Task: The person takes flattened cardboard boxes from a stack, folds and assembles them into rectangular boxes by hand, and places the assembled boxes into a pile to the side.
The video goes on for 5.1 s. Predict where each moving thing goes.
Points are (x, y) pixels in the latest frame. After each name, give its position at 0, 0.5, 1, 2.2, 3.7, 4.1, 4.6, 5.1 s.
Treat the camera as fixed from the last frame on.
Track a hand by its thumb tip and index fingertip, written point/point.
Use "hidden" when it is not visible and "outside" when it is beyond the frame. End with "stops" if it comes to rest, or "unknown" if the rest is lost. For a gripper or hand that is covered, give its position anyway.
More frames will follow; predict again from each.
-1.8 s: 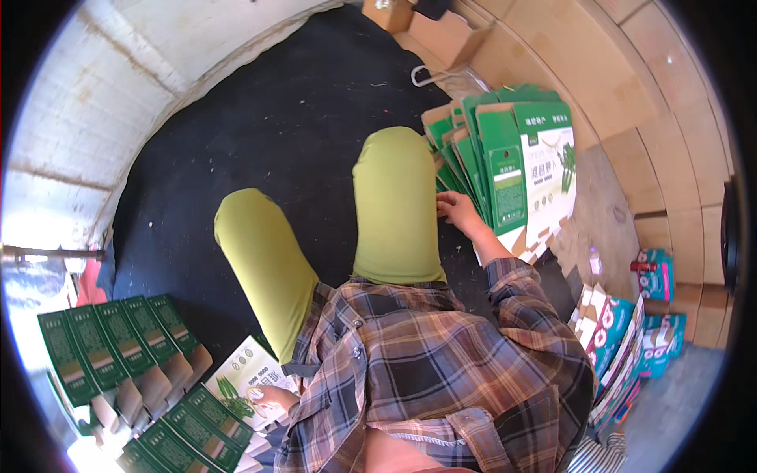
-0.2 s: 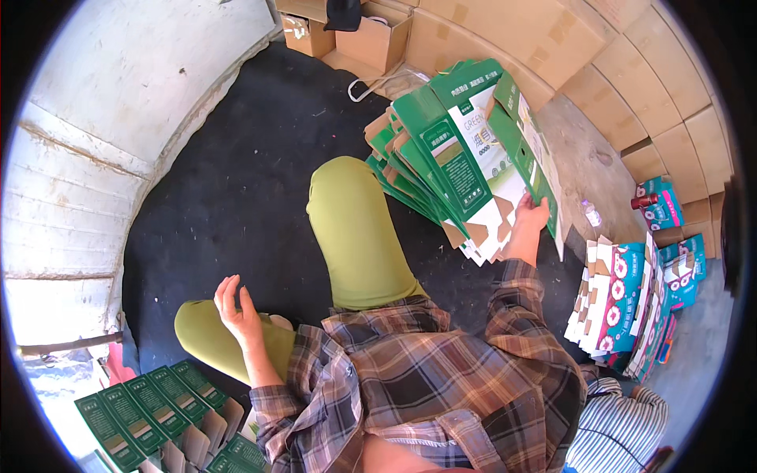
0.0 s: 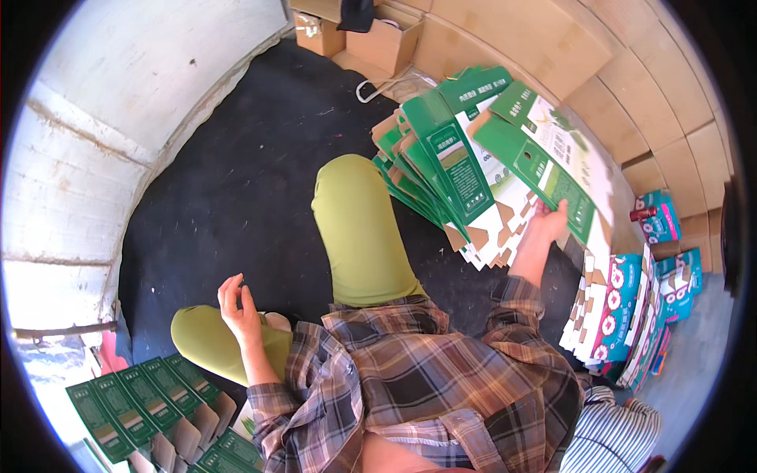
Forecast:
green and white cardboard gift box: (549, 163) (520, 45) (234, 121) (201, 224) (202, 235) (197, 247) (193, 243) (204, 238)
left hand: (243, 286)/(241, 274) (240, 280)/(236, 270) (158, 270)/(156, 262) (173, 279)/(165, 278) (210, 255)/(197, 240) (212, 259)/(182, 232) (208, 262)/(180, 238) (201, 269)/(181, 257)
right hand: (566, 198)/(560, 192) (576, 123)/(583, 112) (344, 52)/(333, 39) (280, 111)/(306, 59) (258, 134)/(251, 101) (256, 155)/(243, 144) (265, 165)/(232, 156) (275, 162)/(237, 147)

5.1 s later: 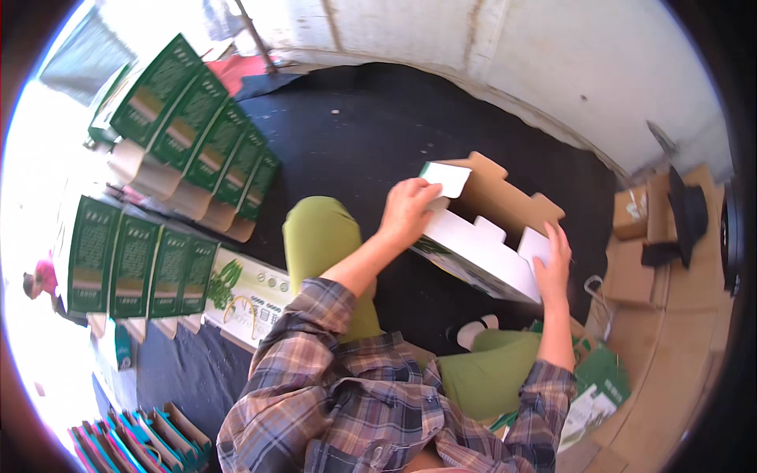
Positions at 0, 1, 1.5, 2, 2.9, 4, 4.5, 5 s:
green and white cardboard gift box: (487, 231) (475, 245) (472, 253) (456, 279) (464, 252) stops
left hand: (428, 208)/(439, 186) (440, 225)/(446, 182) (437, 224)/(439, 190) (410, 208)/(408, 211) (397, 215)/(397, 212) (416, 223)/(412, 203) (416, 256)/(421, 220) (409, 254)/(422, 224)
right hand: (540, 258)/(550, 222) (511, 263)/(530, 234) (514, 258)/(527, 241) (538, 271)/(521, 281) (523, 289)/(519, 285) (512, 287)/(527, 266) (494, 303)/(514, 264) (496, 302)/(510, 268)

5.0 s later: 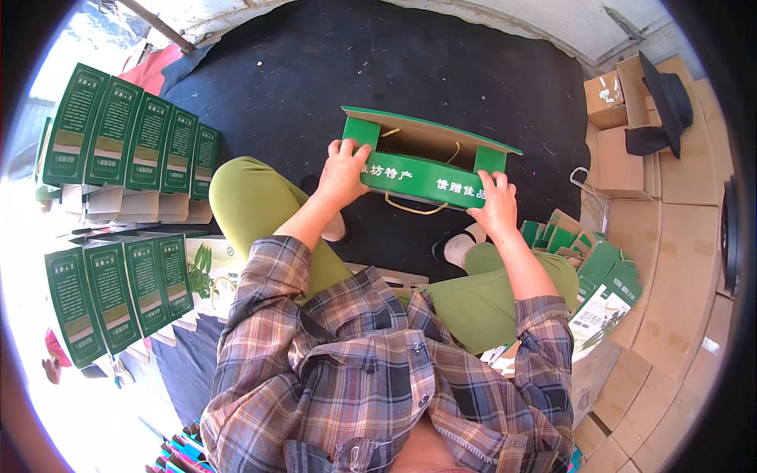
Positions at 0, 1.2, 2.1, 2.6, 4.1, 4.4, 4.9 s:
green and white cardboard gift box: (426, 163) (422, 149) (239, 73) (256, 157) (233, 155) (234, 145) (234, 145)
green and white cardboard gift box: (601, 302) (601, 302) (601, 302) (601, 302) (601, 302) (601, 302) (580, 318)
left hand: (364, 181)/(369, 144) (385, 167)/(397, 138) (233, 100)/(242, 100) (264, 178)/(273, 177) (242, 179)/(239, 177) (261, 93)/(258, 76) (372, 130)/(377, 117)
right hand: (476, 210)/(482, 169) (487, 192)/(494, 144) (522, 160)/(526, 139) (510, 170)/(512, 148) (551, 172)/(557, 153) (578, 261)/(577, 252) (542, 313)/(537, 299)

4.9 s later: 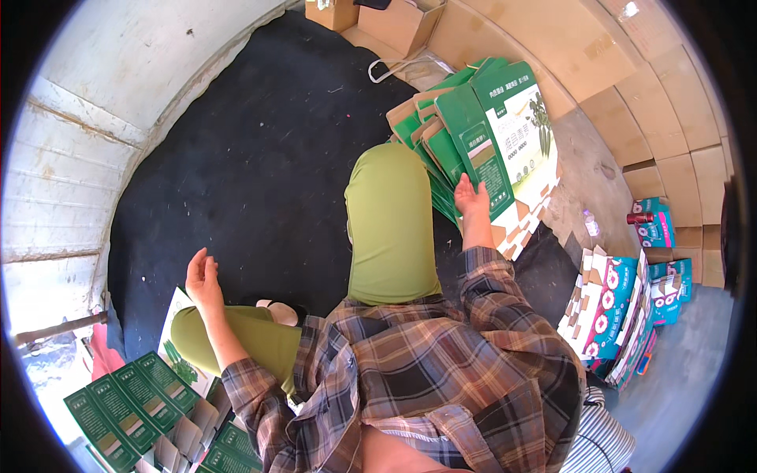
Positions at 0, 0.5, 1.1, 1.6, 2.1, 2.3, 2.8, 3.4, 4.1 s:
green and white cardboard gift box: (506, 148) (526, 142) (530, 45) (268, 92) (178, 228) (196, 227) (192, 239) (171, 245) (175, 246)
left hand: (210, 255)/(204, 245) (223, 256)/(218, 245) (228, 251)/(223, 239) (178, 243)/(173, 235) (146, 283)/(151, 267) (164, 271)/(168, 263) (189, 276)/(182, 268) (156, 292)/(154, 280) (163, 291)/(135, 295)
right hand: (484, 180)/(468, 177) (538, 181)/(529, 174) (547, 111)/(554, 101) (429, 58)/(425, 39) (296, 78)/(296, 52) (286, 104)/(307, 60) (270, 132)/(291, 70) (297, 129)/(273, 94) (307, 125)/(290, 103)

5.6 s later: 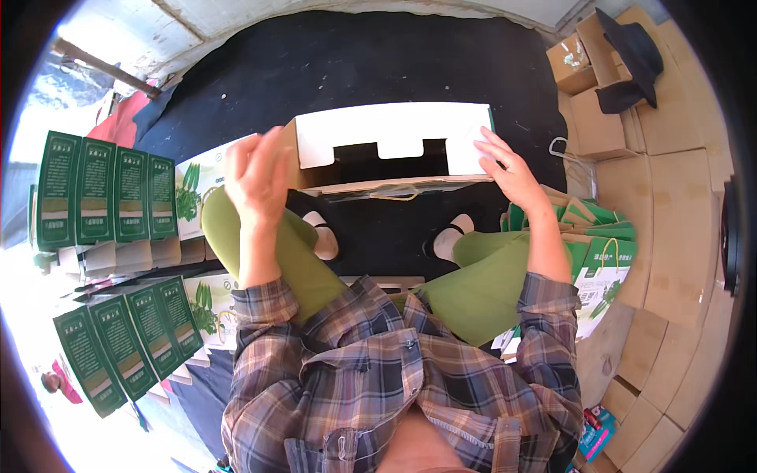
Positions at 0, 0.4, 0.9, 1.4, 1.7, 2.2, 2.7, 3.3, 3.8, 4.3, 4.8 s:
green and white cardboard gift box: (390, 151) (389, 148) (390, 147) (389, 148) (392, 167) (400, 172) (398, 146) stops
left hand: (286, 154)/(279, 131) (339, 180)/(307, 127) (354, 179)/(347, 145) (355, 185)/(348, 154) (287, 144)/(272, 132) (294, 155)/(295, 143) (293, 149)/(306, 151) (317, 141)/(301, 121) (313, 157)/(306, 111) (310, 166)/(315, 121) (339, 166)/(323, 122)
right hand: (478, 157)/(474, 141) (479, 145)/(473, 135) (458, 177)/(457, 136) (459, 176)/(457, 147) (501, 130)/(498, 127) (495, 136)/(477, 146) (491, 152)/(481, 151) (502, 139)/(486, 143) (484, 161)/(487, 136) (480, 165)/(484, 134) (467, 152)/(469, 134)

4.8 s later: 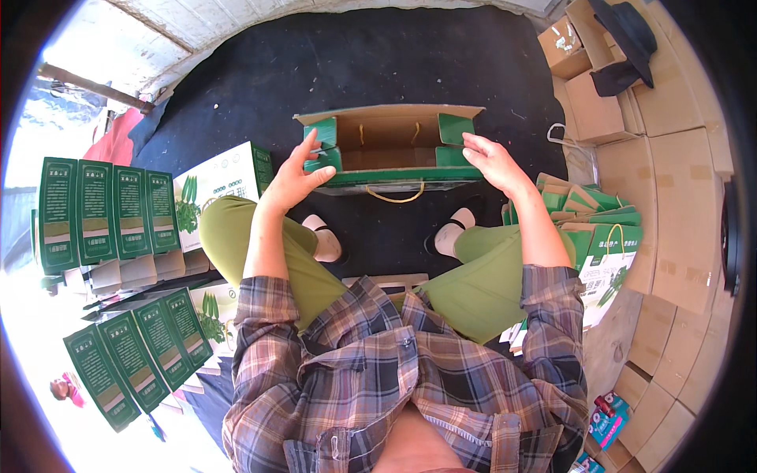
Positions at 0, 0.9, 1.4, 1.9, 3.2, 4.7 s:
green and white cardboard gift box: (394, 150) (389, 152) (390, 153) (385, 153) (183, 269) (226, 333)
left hand: (334, 170)/(316, 126) (337, 186)/(334, 143) (338, 186)/(337, 143) (355, 178)/(359, 143) (204, 305)/(202, 295) (216, 352)/(202, 359)
right hand: (463, 147)/(464, 129) (462, 179)/(452, 138) (461, 180)/(451, 141) (460, 178)/(452, 138) (475, 132)/(476, 111) (461, 136)/(461, 115)

